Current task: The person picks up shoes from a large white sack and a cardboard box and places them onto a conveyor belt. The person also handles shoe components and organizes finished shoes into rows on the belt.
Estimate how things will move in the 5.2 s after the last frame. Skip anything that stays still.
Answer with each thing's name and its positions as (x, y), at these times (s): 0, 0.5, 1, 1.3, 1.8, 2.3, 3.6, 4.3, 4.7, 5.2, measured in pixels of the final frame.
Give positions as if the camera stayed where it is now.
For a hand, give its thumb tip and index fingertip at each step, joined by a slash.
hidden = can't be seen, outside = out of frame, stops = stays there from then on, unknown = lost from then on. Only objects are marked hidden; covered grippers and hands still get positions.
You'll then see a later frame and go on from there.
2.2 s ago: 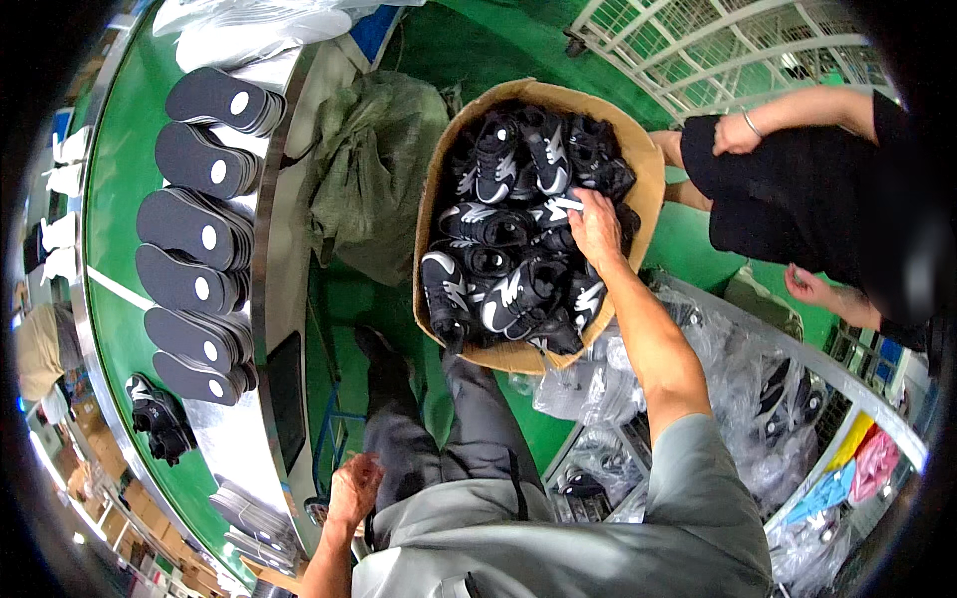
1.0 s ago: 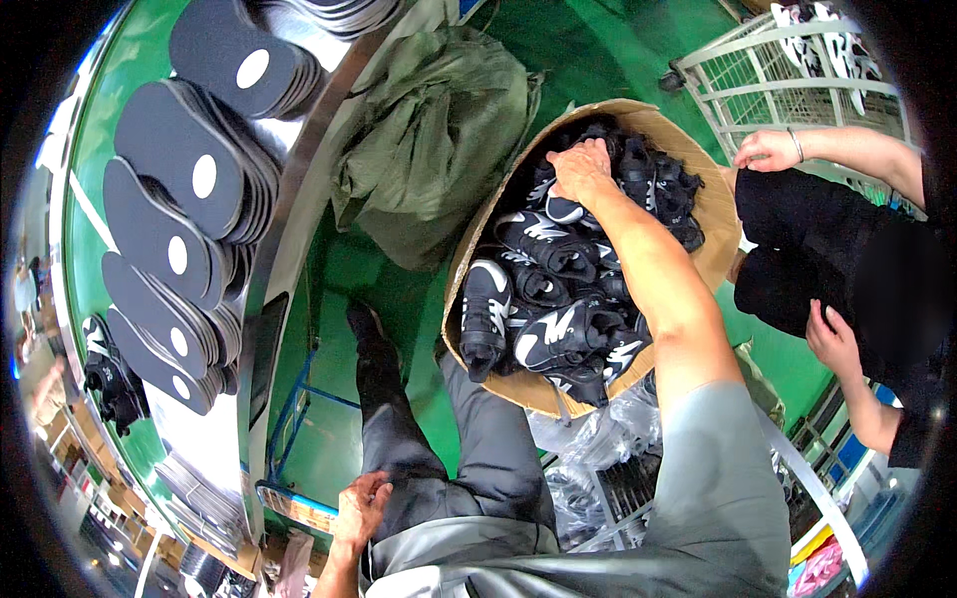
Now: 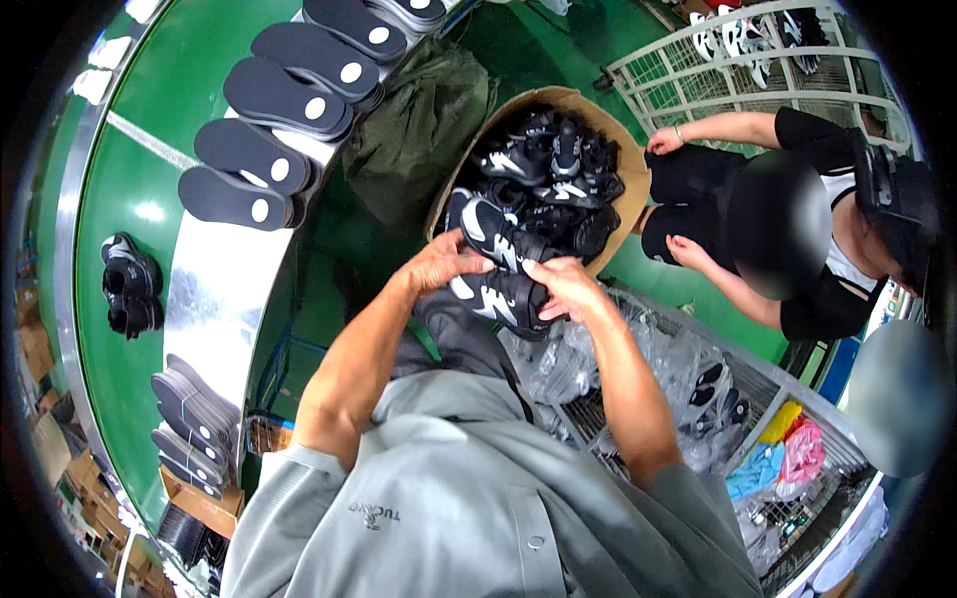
pair of black and grey sneakers: (130, 287) (130, 287) (130, 287) (130, 287) (129, 298) (138, 296) (128, 310) (124, 321) (130, 312) (136, 335)
pair of black and grey sneakers: (501, 262) (442, 309) (331, 319) (249, 326) (219, 287) (205, 270) (147, 233) (141, 246) (138, 267) (138, 267)
left hand: (493, 268)/(494, 243) (427, 253)/(438, 223) (295, 272)/(300, 235) (209, 302)/(208, 270) (163, 314)/(140, 306) (169, 319)/(155, 307) (163, 324)/(148, 315) (164, 297)/(151, 291) (152, 352)/(144, 337) (208, 326)/(206, 314)
right hand: (525, 263)/(527, 284) (476, 317)/(510, 339) (365, 353)/(400, 337) (273, 361)/(292, 336) (240, 303)/(257, 289) (220, 287)/(241, 275) (144, 223)/(153, 217) (305, 303)/(315, 299) (340, 303)/(347, 300) (471, 362)/(468, 363)

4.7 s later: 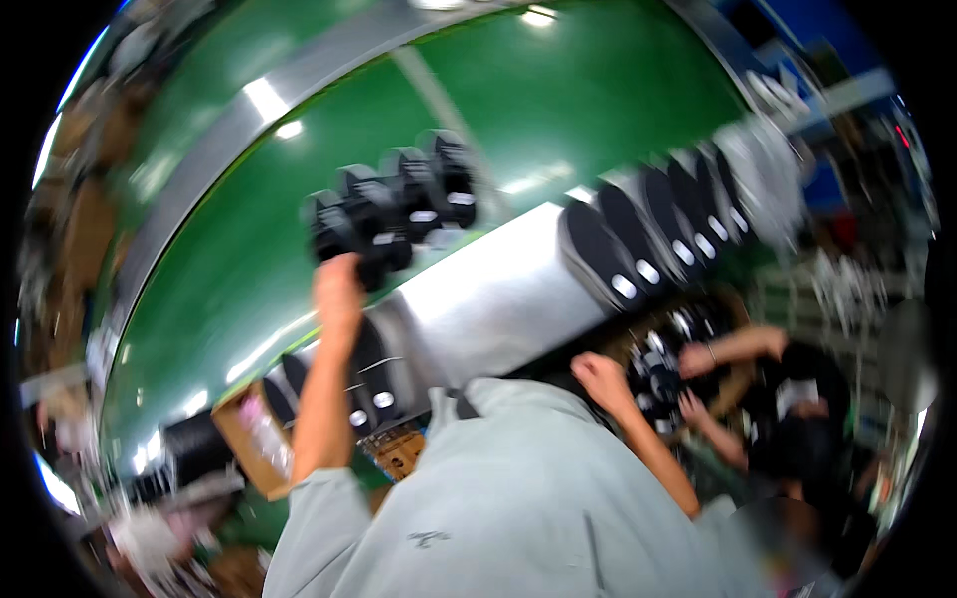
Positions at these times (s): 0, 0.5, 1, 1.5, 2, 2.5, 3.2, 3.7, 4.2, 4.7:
pair of black and grey sneakers: (356, 224) (331, 251) stops
pair of black and grey sneakers: hidden hidden (654, 374) (654, 379) (681, 398) (579, 267) (484, 166) (473, 158) (460, 173) (460, 173)
left hand: (349, 279)/(353, 259) (493, 317)/(499, 307) (559, 378)/(562, 374) (575, 407)/(579, 390) (637, 410)/(632, 391) (509, 339)/(509, 338) (415, 280)/(404, 257) (467, 207)/(472, 198) (554, 365)/(564, 358) (534, 350)/(536, 343)
right hand: (577, 365)/(576, 365) (592, 452)/(588, 452) (630, 446)/(627, 443) (686, 400)/(693, 377) (701, 395)/(711, 384) (656, 312)/(661, 299) (497, 184)/(511, 186) (573, 327)/(576, 319) (602, 452)/(606, 454) (599, 412)/(617, 400)

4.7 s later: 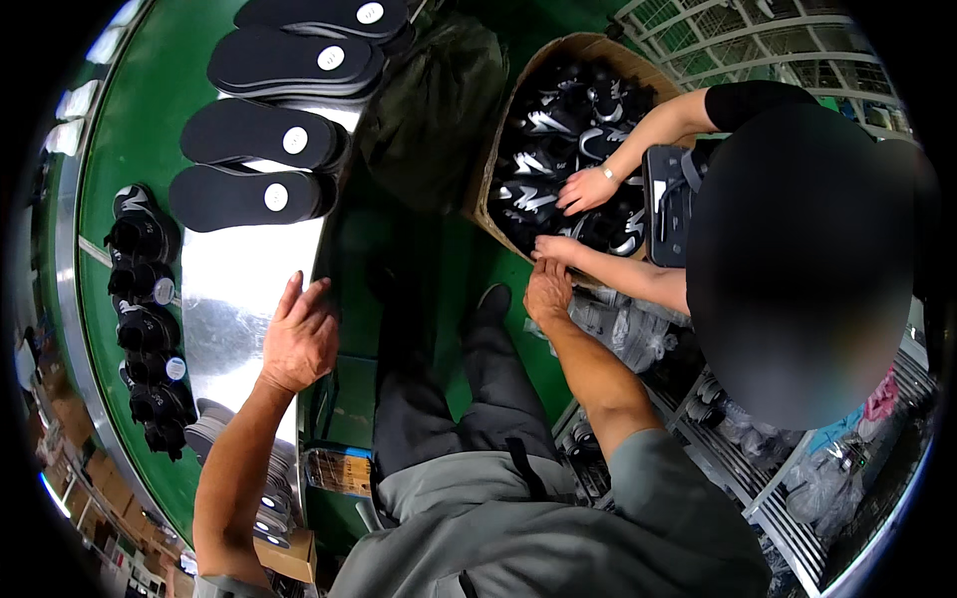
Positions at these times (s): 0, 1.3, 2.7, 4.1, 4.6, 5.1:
pair of black and grey sneakers: (160, 413) (160, 413) (160, 413) (174, 415) (178, 437) (180, 448)
pair of black and grey sneakers: hidden (558, 222) (553, 246) (151, 186) (147, 232) (147, 232)
left hand: (331, 325)/(330, 315) (358, 320)/(356, 313) (329, 359)/(285, 320) (203, 449)/(182, 446) (193, 451)/(180, 444) (295, 329)/(288, 334)
right hand: (531, 285)/(542, 257) (547, 351)/(549, 342) (606, 246)/(608, 240) (160, 178)/(169, 140) (317, 412)/(328, 388) (525, 340)/(528, 330)

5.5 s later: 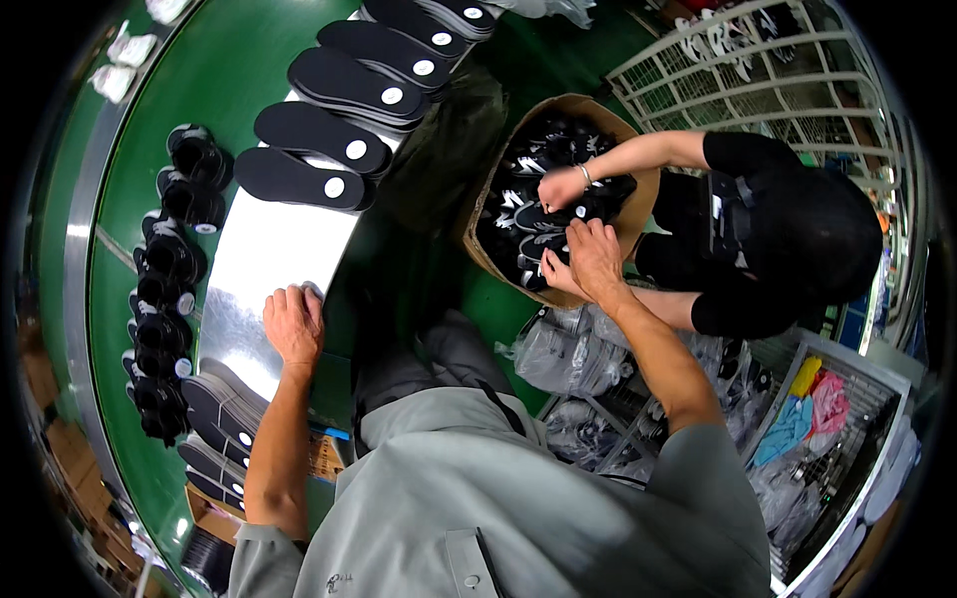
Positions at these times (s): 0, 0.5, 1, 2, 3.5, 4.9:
pair of black and grey sneakers: (550, 235) (557, 235) (545, 255) (352, 244) (217, 115) (208, 133)
left hand: (308, 290)/(302, 295) (316, 291)/(307, 294) (452, 338)/(442, 339) (286, 246)/(298, 231) (293, 290)/(270, 265) (262, 276)/(244, 251)
right hand: (574, 246)/(573, 227) (569, 241)/(572, 239) (577, 260)/(575, 248) (394, 283)/(392, 253) (219, 111)/(228, 95) (597, 269)/(600, 239)

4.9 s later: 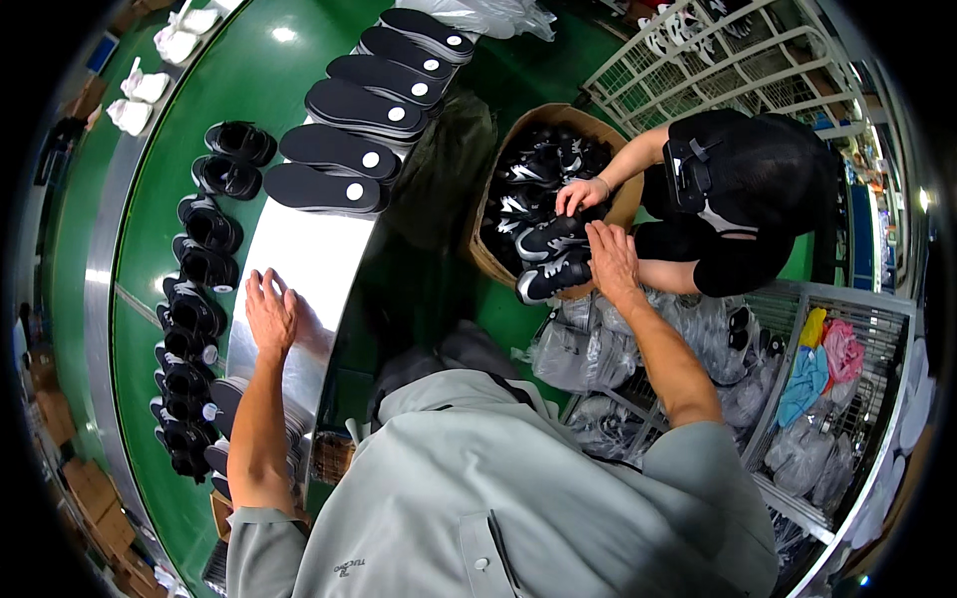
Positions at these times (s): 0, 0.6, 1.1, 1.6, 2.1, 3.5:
pair of black and grey sneakers: (555, 257) (551, 261) (495, 263) (267, 90) (268, 89) (259, 114)
left hand: (291, 292)/(273, 270) (534, 280)/(524, 267) (468, 279)/(474, 268) (301, 258)/(276, 249) (320, 263)/(297, 250) (301, 257)/(286, 241)
right hand: (594, 257)/(593, 229) (589, 269)/(590, 255) (544, 280)/(543, 258) (345, 84)/(346, 65) (297, 76)/(304, 65) (575, 291)/(577, 278)

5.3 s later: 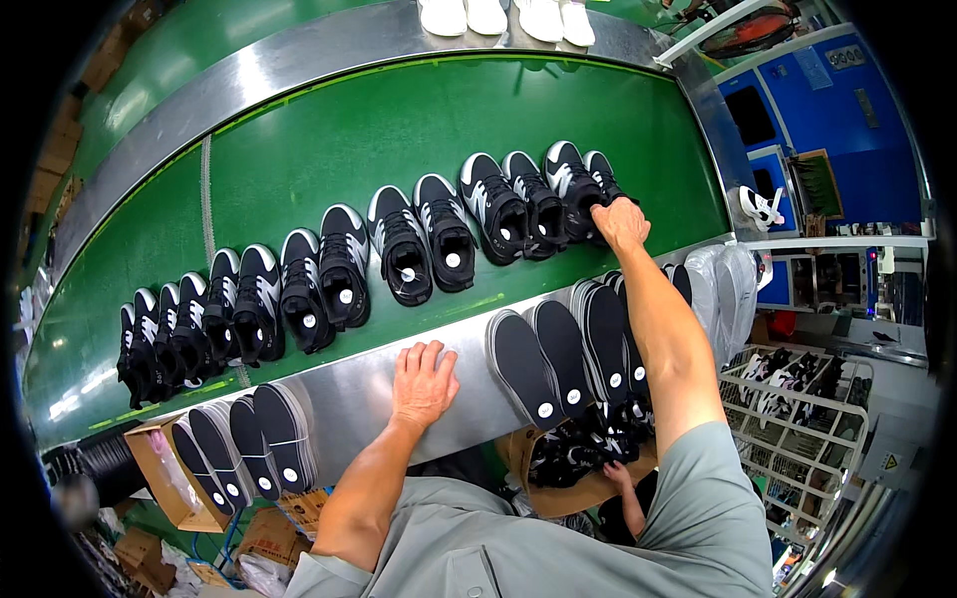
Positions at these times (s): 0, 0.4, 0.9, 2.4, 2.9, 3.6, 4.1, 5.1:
pair of black and grey sneakers: (586, 184) (578, 205) stops
pair of black and grey sneakers: hidden hidden hidden (613, 448) (601, 468) (593, 479) (674, 260) (631, 201)
left hand: (448, 376)/(453, 357) (448, 361)/(451, 342) (436, 349)/(440, 330) (441, 342)/(446, 322) (439, 339)/(443, 318) (444, 345)/(448, 324) (454, 349)/(459, 332) (467, 348)/(471, 332)
right hand: (602, 210)/(614, 212) (537, 440)/(537, 437) (492, 525)/(492, 524) (563, 509)/(564, 506) (602, 495)/(620, 476) (610, 499)/(616, 495) (690, 307)/(694, 304) (522, 461)/(522, 459)

